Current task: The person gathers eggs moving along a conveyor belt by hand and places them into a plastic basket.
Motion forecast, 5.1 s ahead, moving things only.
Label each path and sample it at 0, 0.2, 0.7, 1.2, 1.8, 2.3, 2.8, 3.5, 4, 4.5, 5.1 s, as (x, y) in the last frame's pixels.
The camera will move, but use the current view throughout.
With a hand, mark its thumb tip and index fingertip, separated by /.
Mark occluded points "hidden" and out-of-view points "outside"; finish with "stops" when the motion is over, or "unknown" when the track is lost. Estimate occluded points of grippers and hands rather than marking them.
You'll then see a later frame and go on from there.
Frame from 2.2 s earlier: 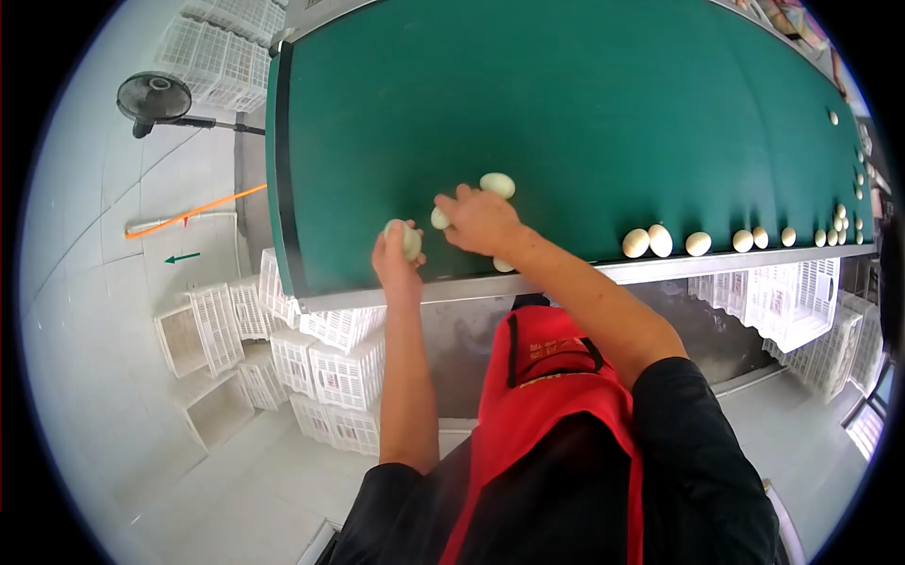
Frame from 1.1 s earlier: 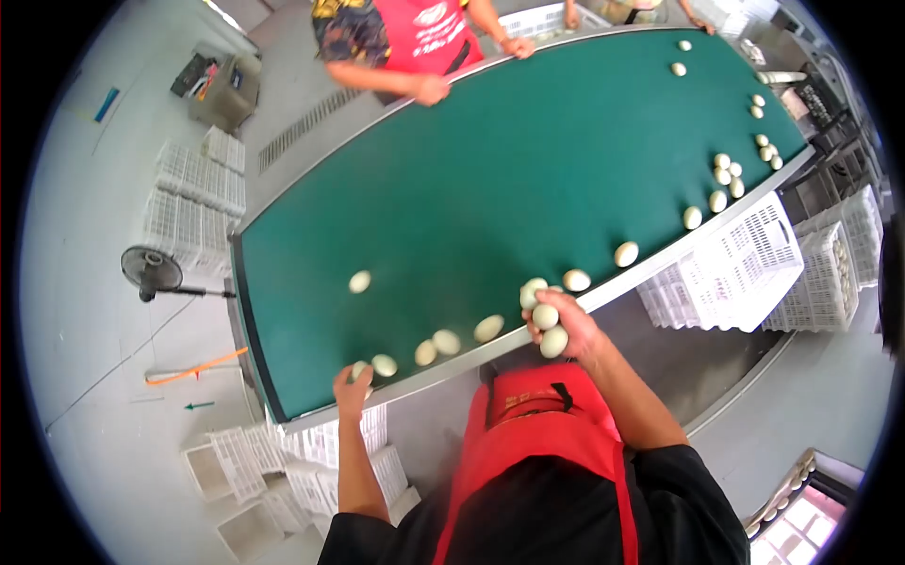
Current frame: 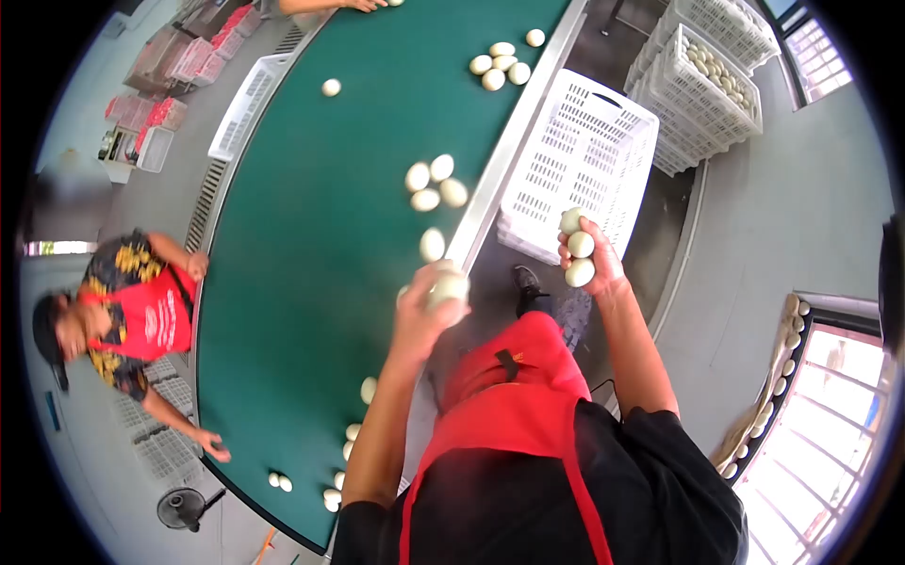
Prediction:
handful of pale eggs: (444, 294) (552, 190) hidden hidden hidden hidden hidden hidden hidden hidden hidden
handful of pale eggs: (578, 246) (585, 195) hidden hidden hidden hidden hidden hidden hidden hidden hidden
handful of pale eggs: hidden hidden hidden (322, 466) (322, 466) (322, 466) (311, 430) (319, 379) (321, 329) (339, 307) (492, 3)
handful of pale eggs: hidden hidden hidden hidden hidden hidden hidden (375, 254) (362, 283) (420, 146) (504, 5)
left hand: (459, 299)/(456, 274) (566, 203)/(556, 181) (550, 219)/(545, 216) (564, 185)/(561, 176) (310, 472)/(301, 499) (303, 472)/(312, 478) (317, 418)/(312, 426) (322, 368)/(313, 381) (313, 314)/(316, 325) (316, 309)/(325, 304) (453, 3)/(464, 12)
right hand: (585, 217)/(568, 223) (583, 175)/(574, 184) (556, 223)/(557, 222) (562, 196)/(562, 193) (450, 221)/(441, 208) (373, 311)/(351, 295) (364, 369)/(350, 364) (379, 296)/(370, 282) (371, 288)/(360, 277) (339, 298)/(339, 294) (509, 3)/(488, 6)

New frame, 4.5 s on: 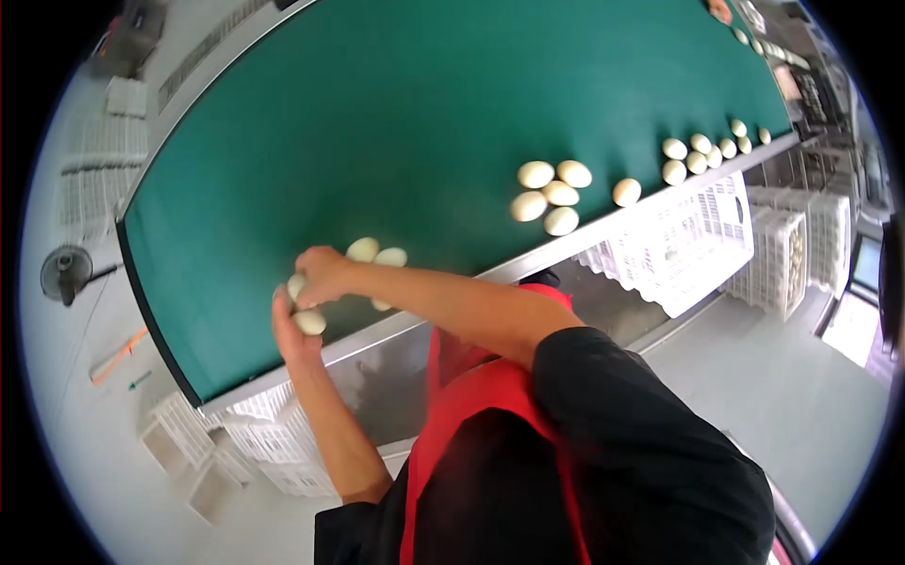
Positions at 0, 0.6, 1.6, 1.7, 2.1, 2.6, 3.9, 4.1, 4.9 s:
handful of pale eggs: (303, 304) (684, 179) hidden hidden hidden hidden hidden hidden hidden
handful of pale eggs: (467, 247) (690, 174) hidden hidden hidden hidden hidden hidden hidden
handful of pale eggs: hidden hidden hidden hidden hidden (442, 201) (324, 200) (298, 246) (310, 264)
handful of pale eggs: hidden hidden hidden hidden hidden hidden (398, 214) (390, 207) (350, 250)
left hand: (280, 288)/(291, 282) (653, 126)/(651, 134) (675, 236)/(663, 229) (679, 237)/(667, 231) (706, 218)/(703, 214) (457, 185)/(398, 189) (306, 189)/(311, 188) (278, 241)/(288, 232) (293, 262)/(302, 248)
right hand: (306, 304)/(307, 287) (697, 187)/(678, 153) (657, 238)/(655, 236) (656, 240)/(655, 236) (663, 241)/(658, 233) (671, 224)/(669, 214) (408, 226)/(408, 205) (397, 224)/(401, 205) (369, 271)/(363, 256)

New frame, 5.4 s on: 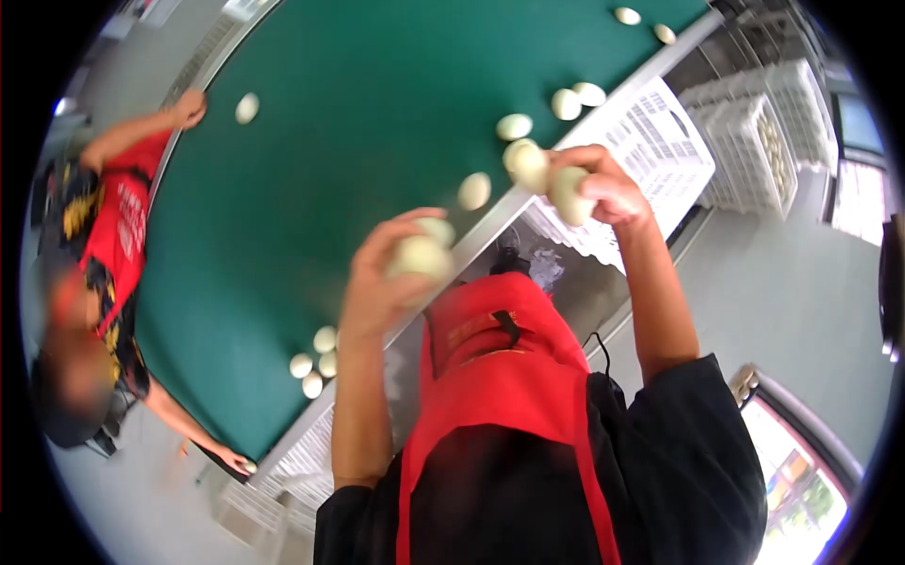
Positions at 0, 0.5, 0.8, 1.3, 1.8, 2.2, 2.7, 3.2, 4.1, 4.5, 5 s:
handful of pale eggs: (424, 251) (598, 189) (597, 226) hidden hidden hidden hidden hidden hidden hidden hidden
handful of pale eggs: (552, 181) (611, 221) (603, 247) hidden hidden hidden hidden hidden hidden hidden hidden
handful of pale eggs: hidden hidden hidden hidden hidden (325, 446) (299, 442) (295, 432) (293, 410) (519, 344) (633, 236)
handful of pale eggs: hidden hidden hidden hidden hidden hidden hidden (311, 430) (292, 375) (652, 245) (625, 261)
left hand: (423, 281)/(424, 232) (611, 201)/(602, 184) (603, 235)/(600, 220) (636, 287)/(638, 275) (414, 414)/(389, 421) (325, 430)/(307, 458) (297, 435)/(289, 438) (289, 430)/(285, 426) (278, 400)/(282, 396) (532, 337)/(533, 311) (649, 241)/(636, 240)
right hand: (582, 186)/(547, 167) (611, 212)/(615, 226) (601, 245)/(607, 245) (609, 278)/(610, 269) (552, 311)/(548, 293) (422, 403)/(398, 397) (384, 417)/(360, 413) (337, 444)/(329, 436) (295, 401)/(290, 367) (688, 223)/(652, 213) (634, 228)/(621, 230)

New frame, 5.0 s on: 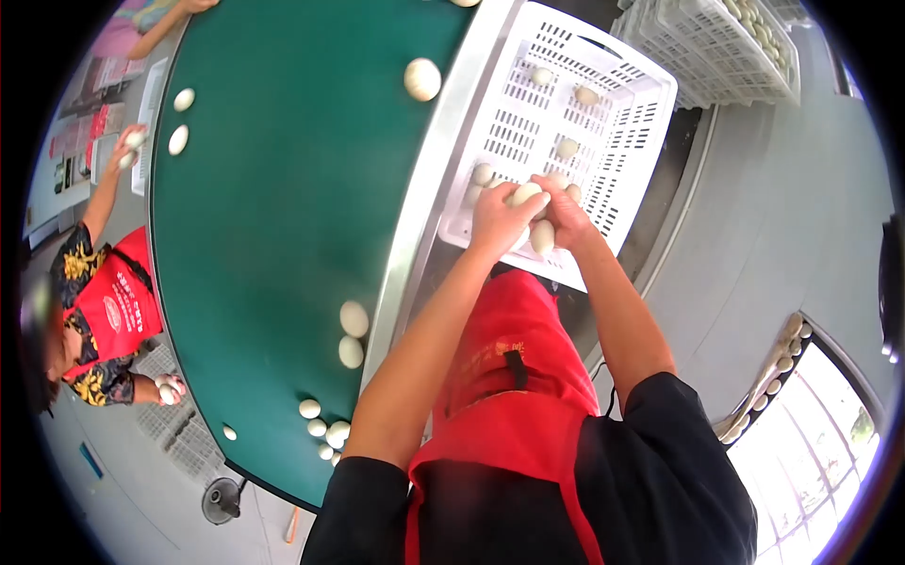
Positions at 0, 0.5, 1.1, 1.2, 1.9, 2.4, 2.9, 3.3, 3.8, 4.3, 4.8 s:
handful of pale eggs: hidden hidden (325, 468) (325, 468) (317, 466) (315, 462) (290, 453) (280, 437) (348, 413) (531, 240) hidden
handful of pale eggs: hidden hidden hidden hidden (326, 431) (299, 457) (279, 441) (266, 420) (369, 373) (545, 223) hidden
left hand: (543, 197)/(533, 199) (534, 223)/(520, 215) (344, 447)/(338, 449) (335, 459)/(323, 469) (316, 460)/(311, 466) (314, 455)/(308, 461) (294, 446)/(281, 450) (288, 429)/(273, 430) (377, 420)/(345, 398) (528, 252)/(528, 225) (528, 230)/(521, 220)
right hand: (537, 179)/(525, 189) (509, 199)/(509, 206) (393, 354)/(370, 339) (369, 388)/(337, 375) (331, 434)/(317, 429) (307, 455)/(298, 449) (286, 441)/(282, 432) (274, 428)/(261, 414) (364, 391)/(347, 359) (530, 226)/(532, 208) (517, 214)/(513, 196)

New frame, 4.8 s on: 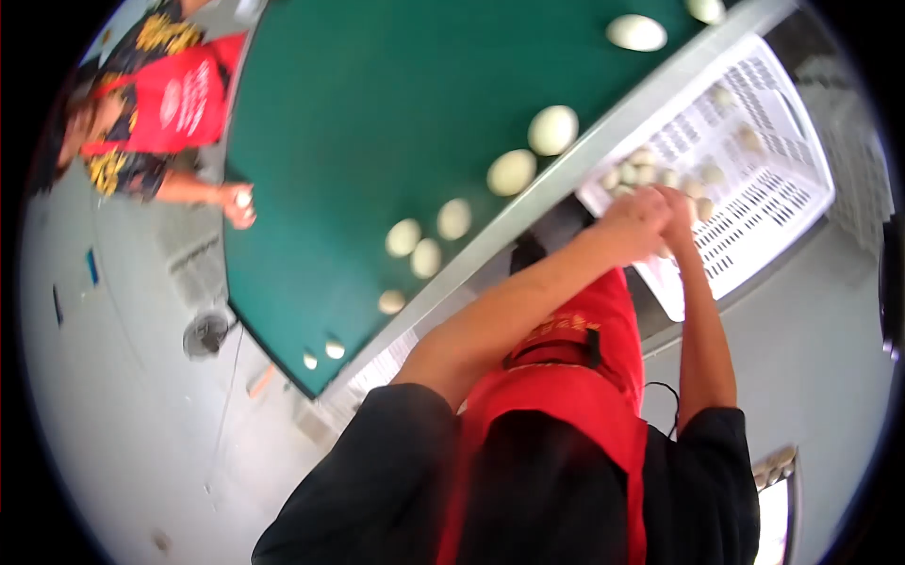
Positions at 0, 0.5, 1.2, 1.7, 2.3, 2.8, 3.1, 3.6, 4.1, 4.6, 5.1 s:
handful of pale eggs: hidden hidden hidden (325, 356) (343, 335) (334, 283) (303, 217) (674, 226) (647, 203) hidden hidden
handful of pale eggs: hidden (443, 244) (443, 244) (400, 280) (400, 282) (363, 225) (334, 145) (678, 227) (647, 219) hidden hidden
pile of pale eggs: hidden hidden hidden hidden hidden (680, 177) (680, 177) (680, 177) (680, 177) (685, 155) (709, 127)
left hand: (662, 233)/(660, 220) (392, 318)/(386, 318) (308, 350)/(307, 355) (327, 347)/(320, 351) (341, 326)/(341, 329) (345, 274)/(324, 278) (307, 206)/(300, 199) (676, 249)/(671, 217) (647, 217)/(644, 198) (660, 177)/(637, 147) (687, 153)/(665, 120)
right hand: (646, 206)/(650, 186) (469, 274)/(439, 246) (422, 284)/(407, 265) (369, 327)/(336, 313) (375, 325)/(361, 308) (354, 258)/(343, 243) (280, 211)/(290, 177) (695, 193)/(683, 199) (646, 221)/(659, 208) (644, 184)/(684, 179) (675, 155)/(713, 144)

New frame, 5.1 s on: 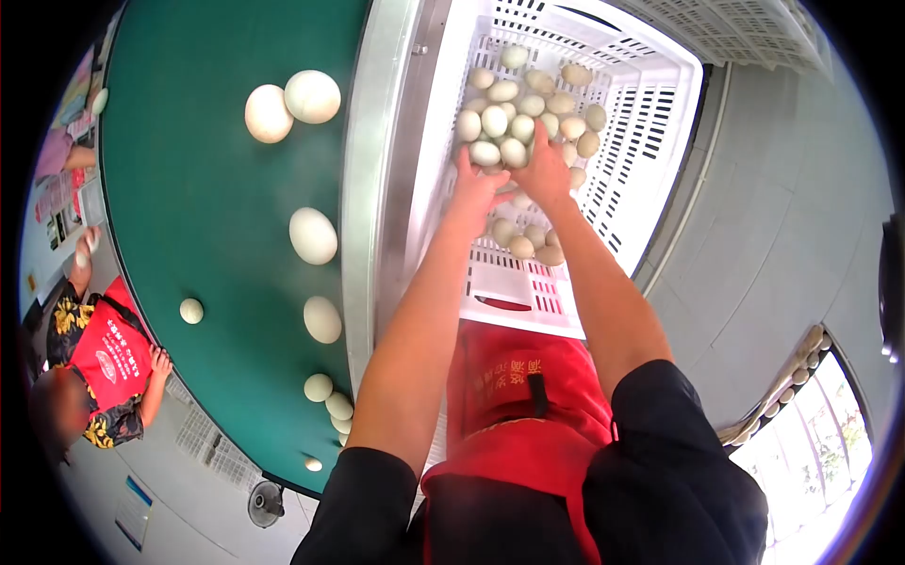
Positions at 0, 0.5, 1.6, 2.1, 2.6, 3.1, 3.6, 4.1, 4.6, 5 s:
handful of pale eggs: hidden hidden (353, 485) (340, 475) (263, 435) (231, 403) (194, 350) (242, 429) (479, 237) hidden
handful of pale eggs: hidden hidden (335, 468) (336, 466) (270, 423) (246, 417) (255, 431) (563, 243) (498, 225) hidden
left hand: (508, 171)/(470, 145) (492, 382)/(496, 365) (347, 482)/(340, 481) (333, 474)/(328, 475) (264, 429)/(247, 432) (232, 399)/(215, 397) (203, 349)/(180, 340) (252, 436)/(208, 388) (486, 256)/(480, 227) (500, 292)/(484, 264)
right hand: (505, 169)/(537, 122) (576, 143)/(578, 121) (358, 472)/(317, 467) (354, 470)/(331, 467) (286, 430)/(264, 425) (262, 434)/(236, 406) (271, 463)/(245, 405) (545, 249)/(545, 230) (490, 242)/(500, 217) (526, 192)/(528, 167)

